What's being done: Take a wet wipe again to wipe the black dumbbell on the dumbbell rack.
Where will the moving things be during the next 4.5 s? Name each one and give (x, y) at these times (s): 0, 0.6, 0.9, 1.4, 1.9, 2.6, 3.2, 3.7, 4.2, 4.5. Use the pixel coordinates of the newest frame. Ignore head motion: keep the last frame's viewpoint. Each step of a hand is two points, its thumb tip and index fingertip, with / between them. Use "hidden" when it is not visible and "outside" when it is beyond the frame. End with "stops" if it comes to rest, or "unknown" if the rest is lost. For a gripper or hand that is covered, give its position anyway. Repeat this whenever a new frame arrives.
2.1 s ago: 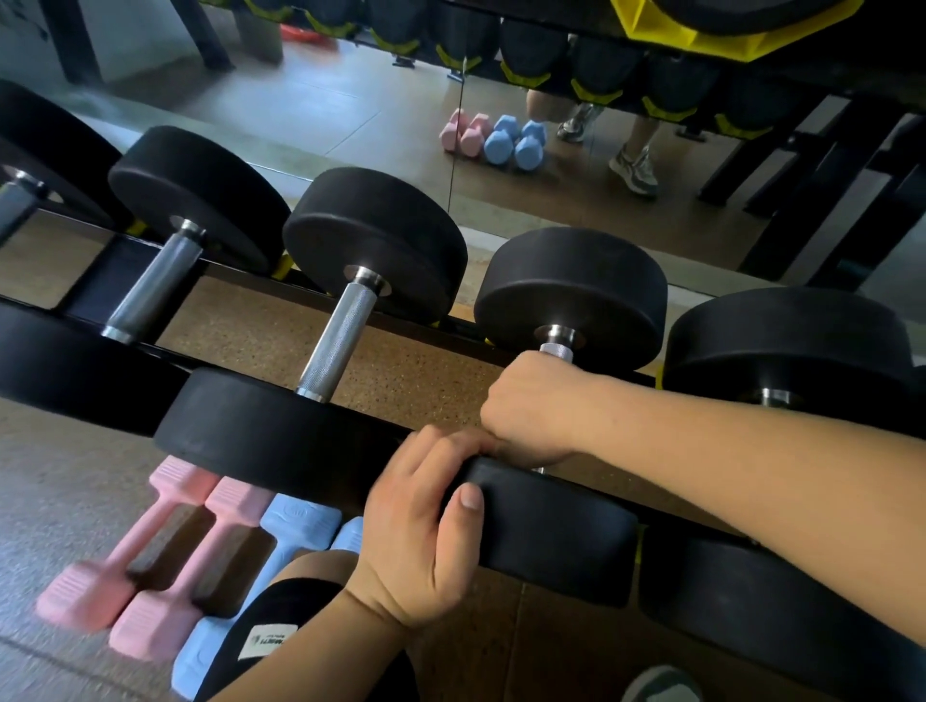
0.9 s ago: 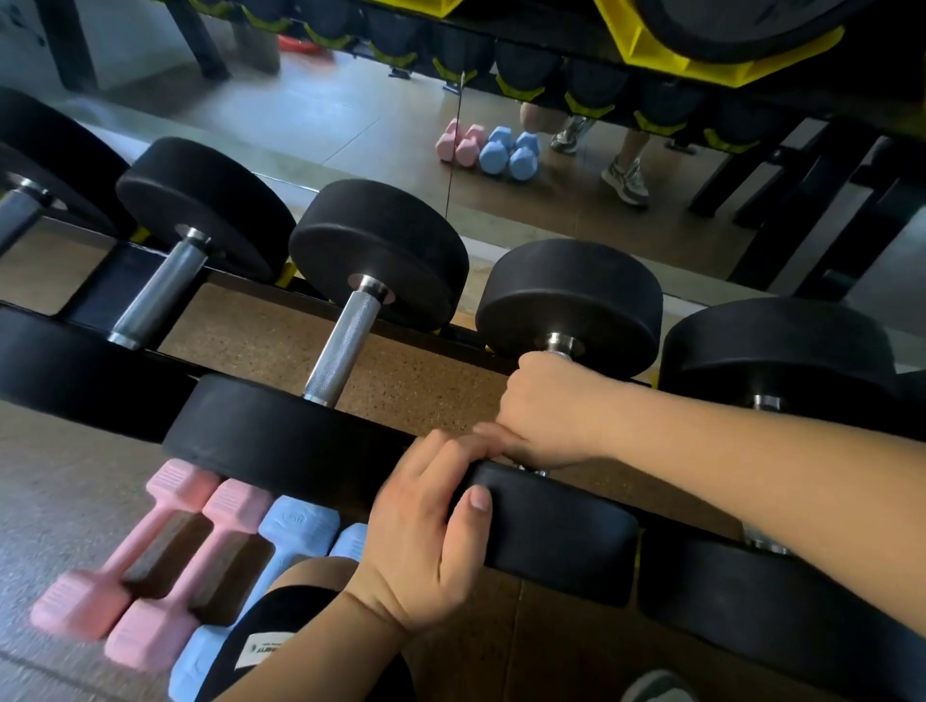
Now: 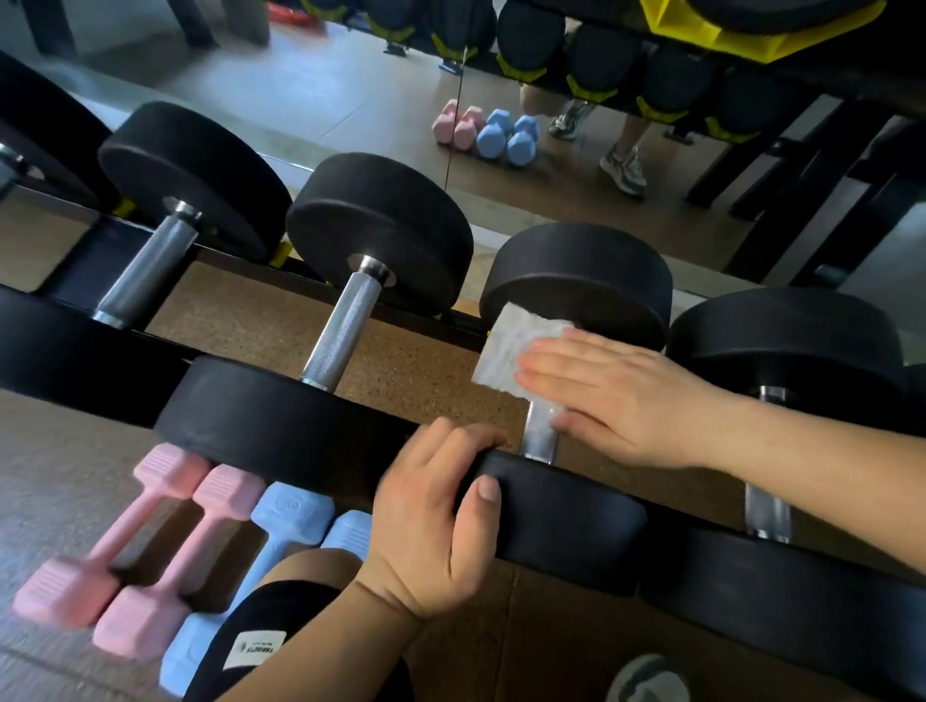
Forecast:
white wet wipe: (518, 352) (589, 377) (536, 370) (554, 340) (542, 390) (573, 406) (564, 405) (573, 401) stops
left hand: (487, 453)/(504, 437) (489, 461)/(507, 445) (511, 450)/(497, 376) (496, 325)/(530, 304) (464, 402)/(523, 363) (574, 430)/(561, 406) (527, 432)/(565, 415) (518, 431)/(563, 415) (532, 435)/(563, 425) (592, 473)/(535, 441)
right hand: (549, 411)/(525, 368) (612, 419)/(592, 399) (584, 318)/(534, 337) (584, 348)/(573, 348) (617, 430)/(548, 403) (675, 283)/(674, 234) (641, 293)/(651, 238) (640, 297)/(652, 240) stops

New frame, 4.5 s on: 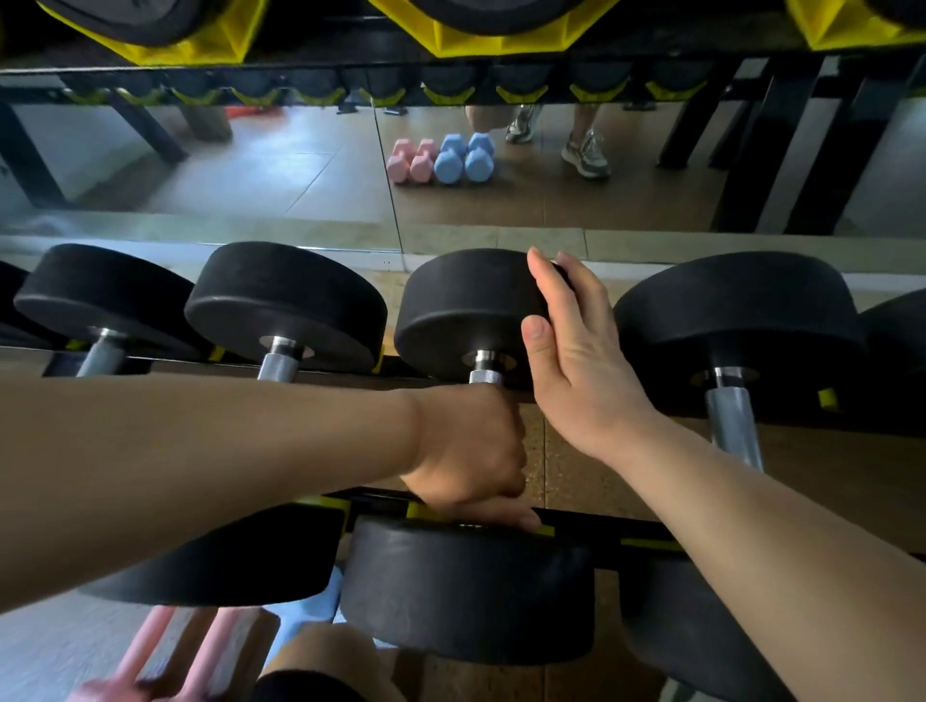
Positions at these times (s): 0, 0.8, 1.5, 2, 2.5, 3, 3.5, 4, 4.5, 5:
white wet wipe: (506, 432) (509, 414) (496, 392) (466, 422) (325, 435) (217, 412) (217, 422) (227, 420) (238, 418) hidden
left hand: (536, 511)/(482, 483) (473, 471)/(503, 448) (452, 459)/(508, 442) (437, 384)/(436, 323) (222, 386)/(228, 382) (129, 378)/(123, 396) (150, 404)/(163, 396) (123, 452)/(168, 462) (122, 463)/(169, 468) (93, 499)/(155, 451)
right hand: (530, 315)/(533, 250) (530, 316)/(533, 250) (514, 388)/(508, 401) (468, 388)/(475, 394) (368, 391)/(354, 358) (258, 345)/(227, 321) (212, 360)/(180, 318) (196, 449)/(257, 447) (254, 457)/(226, 427) (215, 454)/(269, 440)

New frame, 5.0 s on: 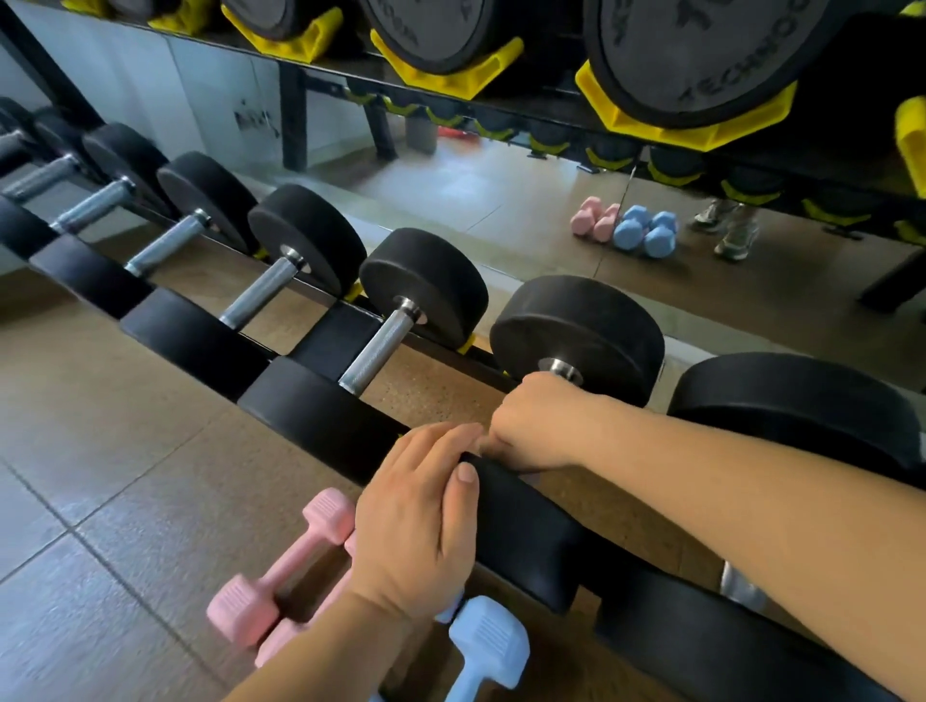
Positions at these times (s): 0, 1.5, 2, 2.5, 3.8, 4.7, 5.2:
white wet wipe: hidden (516, 455) (518, 449) (519, 444) (553, 382) (523, 408) (533, 401)
left hand: (463, 455)/(489, 430) (473, 457)/(484, 430) (478, 453)/(489, 445) (491, 444)/(481, 466) (484, 438)/(500, 448) (486, 433)/(498, 450) (485, 434)/(494, 458)
right hand: (487, 443)/(519, 448) (522, 449)/(510, 428) (484, 452)/(498, 449) (520, 442)/(515, 421) (480, 454)/(513, 463) (567, 468)/(535, 419) (473, 422)/(514, 427)

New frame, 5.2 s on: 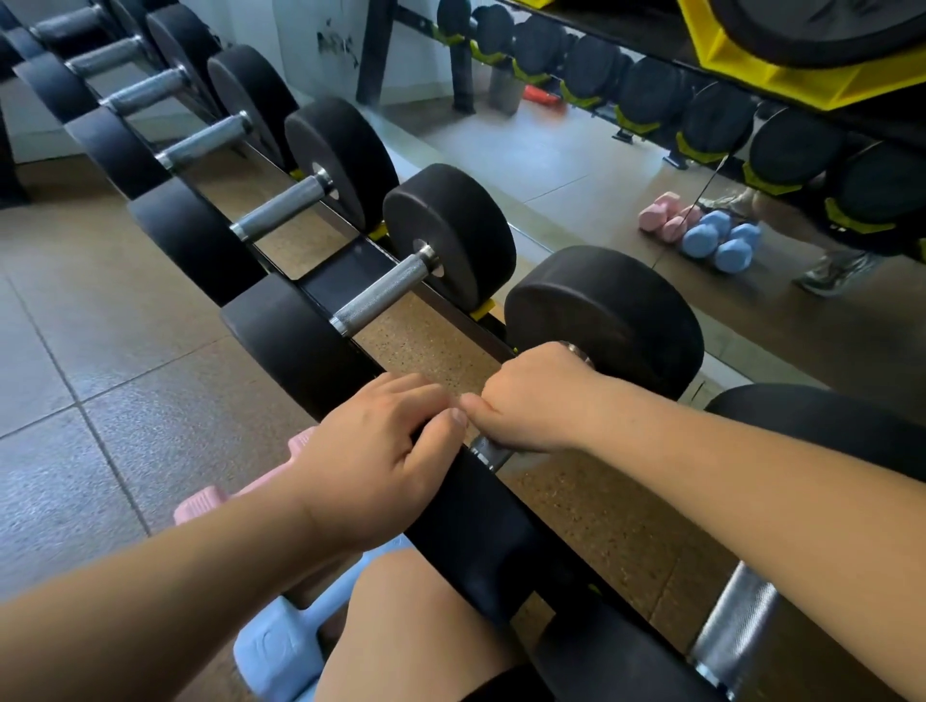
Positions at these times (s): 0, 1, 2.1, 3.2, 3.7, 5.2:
white wet wipe: (531, 384) (558, 374) (496, 433) (498, 440) (496, 441) (379, 306)
left hand: (458, 405)/(468, 436) (455, 405)/(466, 437) (456, 403)/(462, 434) (440, 397)/(443, 360) (437, 397)/(452, 377) (356, 235)/(349, 261)
right hand: (461, 392)/(507, 409) (456, 426)/(487, 445) (505, 394)/(522, 393) (481, 396)/(515, 419) (491, 391)/(514, 411) (374, 238)/(390, 273)

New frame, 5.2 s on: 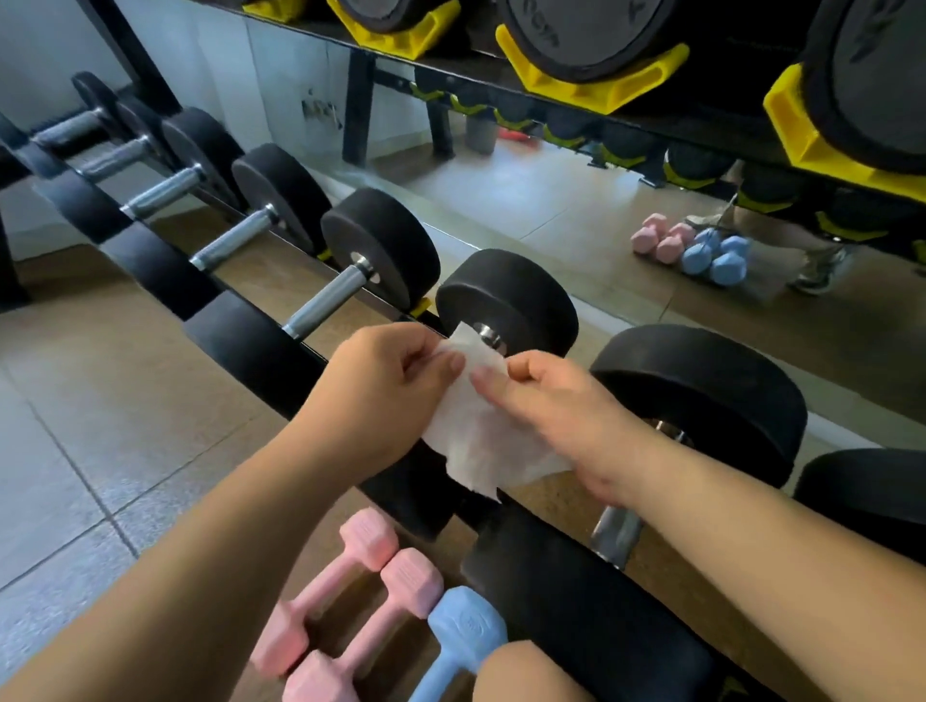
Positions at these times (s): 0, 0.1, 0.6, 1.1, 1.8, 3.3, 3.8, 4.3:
white wet wipe: (485, 420) (468, 404) (413, 376) hidden hidden (441, 377) hidden hidden
left hand: (456, 353)/(447, 377) (433, 341)/(430, 366) (412, 348)/(415, 359) (382, 365)/(395, 387) (372, 372)/(407, 369) (375, 375)/(409, 365) (377, 373)/(406, 356) (386, 381)/(402, 407)
right hand: (479, 356)/(479, 377) (468, 372)/(475, 368) (427, 404)/(422, 388) (408, 389)/(436, 407) (407, 375)/(439, 404) (449, 402)/(451, 357) (399, 354)/(454, 393) (428, 370)/(450, 387)

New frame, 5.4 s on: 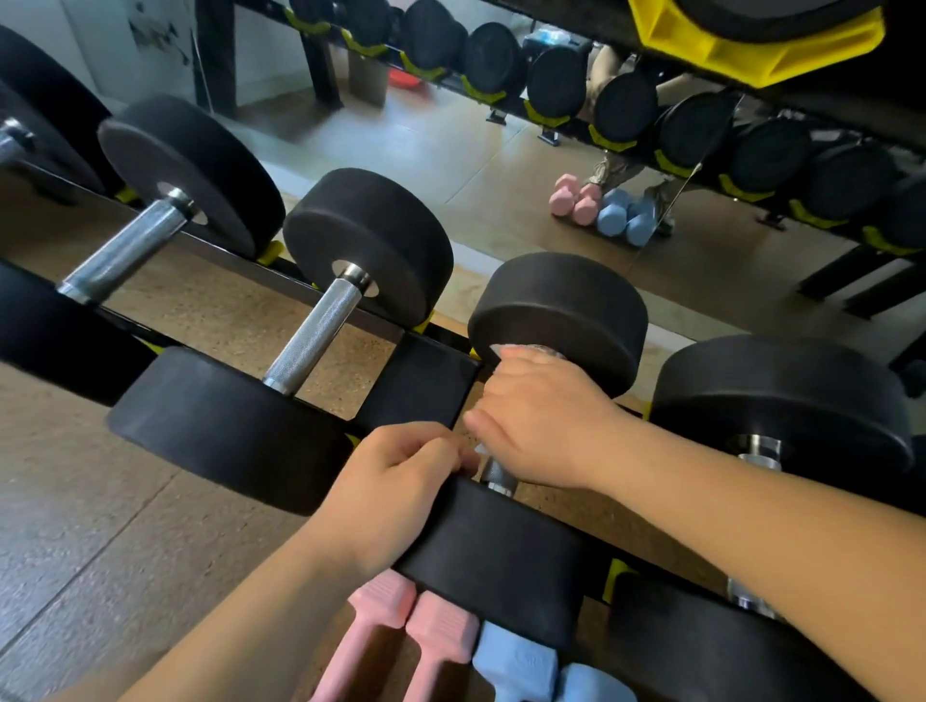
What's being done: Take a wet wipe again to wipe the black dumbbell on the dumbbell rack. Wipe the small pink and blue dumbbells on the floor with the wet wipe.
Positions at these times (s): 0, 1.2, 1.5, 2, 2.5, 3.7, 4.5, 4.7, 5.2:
white wet wipe: hidden (508, 440) (496, 457) hidden hidden (721, 638) outside (310, 696) (331, 628)
left hand: (455, 448)/(484, 465) (447, 455)/(481, 442) (449, 449)/(482, 441) (450, 451)/(470, 421) (451, 448)/(464, 410) (736, 697)/(746, 593) (376, 690)/outside (321, 653)/(313, 664) (339, 657)/(351, 653)
right hand: (473, 406)/(490, 415) (493, 445)/(489, 423) (490, 449)/(492, 447) (468, 428)/(497, 446) (443, 420)/(512, 441) (763, 587)/(717, 553) outside/(443, 689) outside/(407, 678) (393, 653)/(384, 618)

